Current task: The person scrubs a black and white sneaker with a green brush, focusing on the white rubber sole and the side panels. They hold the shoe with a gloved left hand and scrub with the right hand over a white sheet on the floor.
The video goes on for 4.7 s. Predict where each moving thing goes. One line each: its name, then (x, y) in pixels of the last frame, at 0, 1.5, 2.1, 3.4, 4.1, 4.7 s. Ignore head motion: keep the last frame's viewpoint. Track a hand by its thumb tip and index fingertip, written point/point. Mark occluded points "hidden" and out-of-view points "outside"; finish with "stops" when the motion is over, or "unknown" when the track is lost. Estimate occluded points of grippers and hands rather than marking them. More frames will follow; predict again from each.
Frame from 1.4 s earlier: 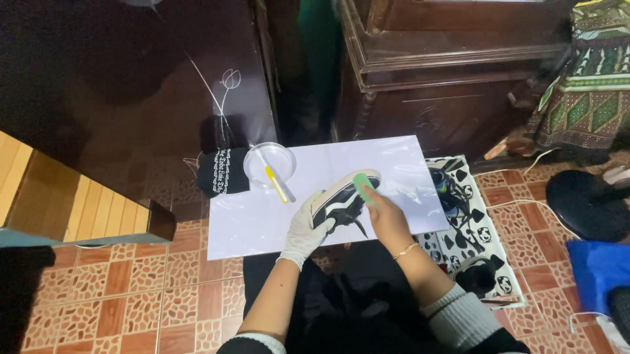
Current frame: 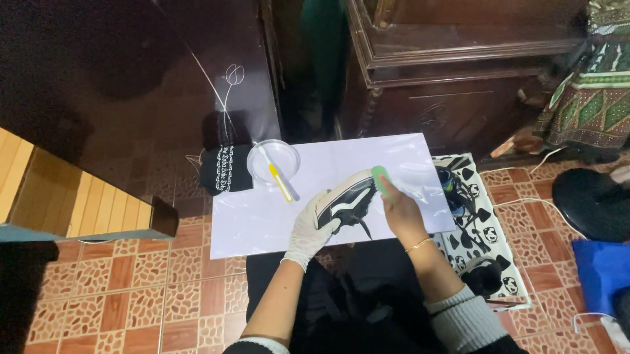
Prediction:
green scrub brush: (381, 182) (335, 203) (322, 211) (340, 197) (379, 176) (348, 194)
left hand: (341, 225)/(325, 194) (341, 227)/(326, 195) (338, 227)/(308, 188) (340, 226)/(312, 188) (341, 226)/(318, 190) (342, 228)/(323, 192)
right hand: (386, 196)/(382, 176) (348, 221)/(335, 203) (336, 225)/(328, 212) (354, 211)/(344, 194) (383, 190)/(378, 172) (360, 205)/(352, 189)

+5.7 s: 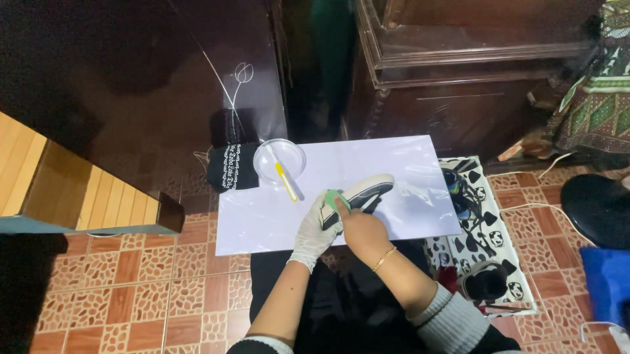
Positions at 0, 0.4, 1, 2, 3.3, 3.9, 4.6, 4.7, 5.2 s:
green scrub brush: (337, 202) (370, 184) (366, 181) (360, 188) (372, 179) (368, 182) (356, 185) (338, 198) (358, 185)
right hand: (353, 220)/(340, 199) (381, 202)/(376, 181) (377, 196)/(372, 175) (368, 201)/(360, 181) (381, 192)/(377, 172) (373, 197)/(370, 176) (365, 201)/(363, 179) (353, 217)/(345, 192) (367, 203)/(364, 180)

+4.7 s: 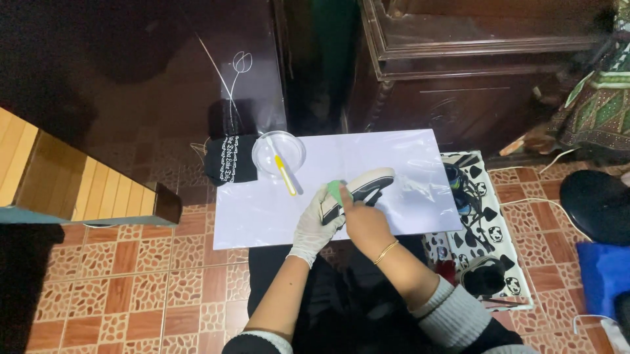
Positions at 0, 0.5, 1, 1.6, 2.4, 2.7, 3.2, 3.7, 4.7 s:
green scrub brush: (338, 193) (358, 180) (376, 174) (353, 186) (348, 188) (355, 185) (331, 203) (343, 196) (352, 204)
right hand: (352, 212)/(345, 187) (367, 199)/(365, 175) (383, 190)/(383, 169) (366, 206)/(359, 182) (364, 207)/(354, 184) (360, 195)/(353, 178) (344, 217)/(337, 198) (355, 214)/(351, 190) (359, 222)/(354, 199)

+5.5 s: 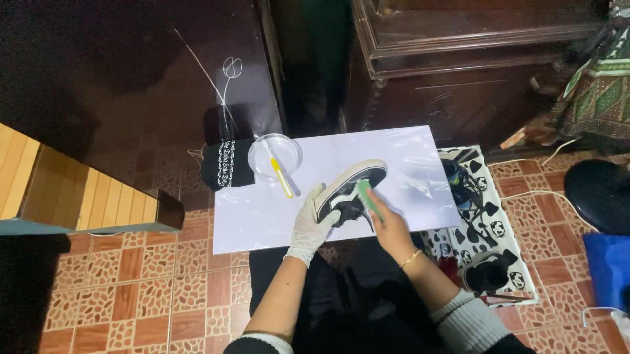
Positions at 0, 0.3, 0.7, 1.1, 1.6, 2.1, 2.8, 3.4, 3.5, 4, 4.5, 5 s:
green scrub brush: (369, 199) (375, 197) (362, 206) (342, 204) (282, 155) (308, 150) (356, 203) (371, 187) (368, 187) (356, 200) (352, 204) (339, 211)
right hand: (370, 210)/(368, 182) (375, 207)/(374, 180) (366, 215)/(360, 192) (350, 218)/(341, 198) (301, 158)/(291, 154) (314, 159)/(312, 147) (361, 216)/(355, 202) (375, 198)/(370, 181) (373, 200)/(367, 182) (360, 213)/(356, 197) (356, 216)/(351, 200) (347, 225)/(338, 207)

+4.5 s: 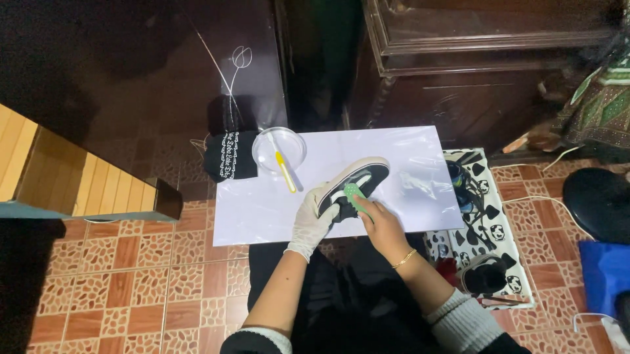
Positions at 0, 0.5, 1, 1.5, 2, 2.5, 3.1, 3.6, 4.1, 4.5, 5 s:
green scrub brush: (356, 200) (343, 206) (341, 200) (362, 177) (379, 173) (375, 177) (382, 173) (392, 181) (390, 189) (385, 199) (381, 196)
left hand: (340, 205)/(328, 190) (341, 207)/(327, 189) (342, 211)/(328, 192) (341, 207)/(329, 189) (336, 207)/(323, 185) (332, 201)/(323, 179) (329, 198)/(321, 179) (331, 201)/(323, 178) (330, 200)/(321, 177) (329, 199)/(320, 178) (343, 216)/(321, 179)
right hand: (360, 212)/(355, 196) (350, 221)/(342, 202) (347, 215)/(342, 201) (368, 193)/(364, 176) (383, 180)/(379, 165) (379, 192)/(374, 175) (384, 189)/(382, 169) (392, 190)/(392, 168) (389, 198)/(388, 178) (387, 206)/(382, 188) (387, 207)/(382, 191)

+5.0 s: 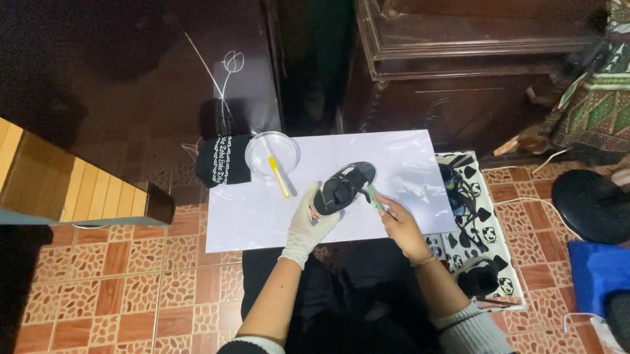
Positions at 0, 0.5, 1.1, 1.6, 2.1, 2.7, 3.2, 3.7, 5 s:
black and white sneaker: (343, 189) (331, 195) (328, 194) (343, 196) (344, 197) (345, 202) (347, 202) (350, 200) (345, 201)
green scrub brush: (376, 201) (295, 160) (300, 150) (346, 194) (335, 217) (353, 202) (345, 207) (326, 221) (359, 190)
left hand: (339, 220)/(316, 184) (334, 220)/(312, 189) (325, 216)/(304, 184) (332, 219)/(312, 189) (344, 218)/(316, 192) (341, 223)/(319, 197) (340, 224)/(321, 199) (323, 204)/(316, 192) (343, 219)/(324, 193)
right hand: (382, 212)/(377, 195) (309, 169)/(301, 158) (301, 151)/(299, 144) (353, 206)/(350, 191) (341, 229)/(336, 215) (354, 213)/(354, 199) (346, 221)/(348, 204) (331, 234)/(329, 220) (361, 201)/(357, 184)

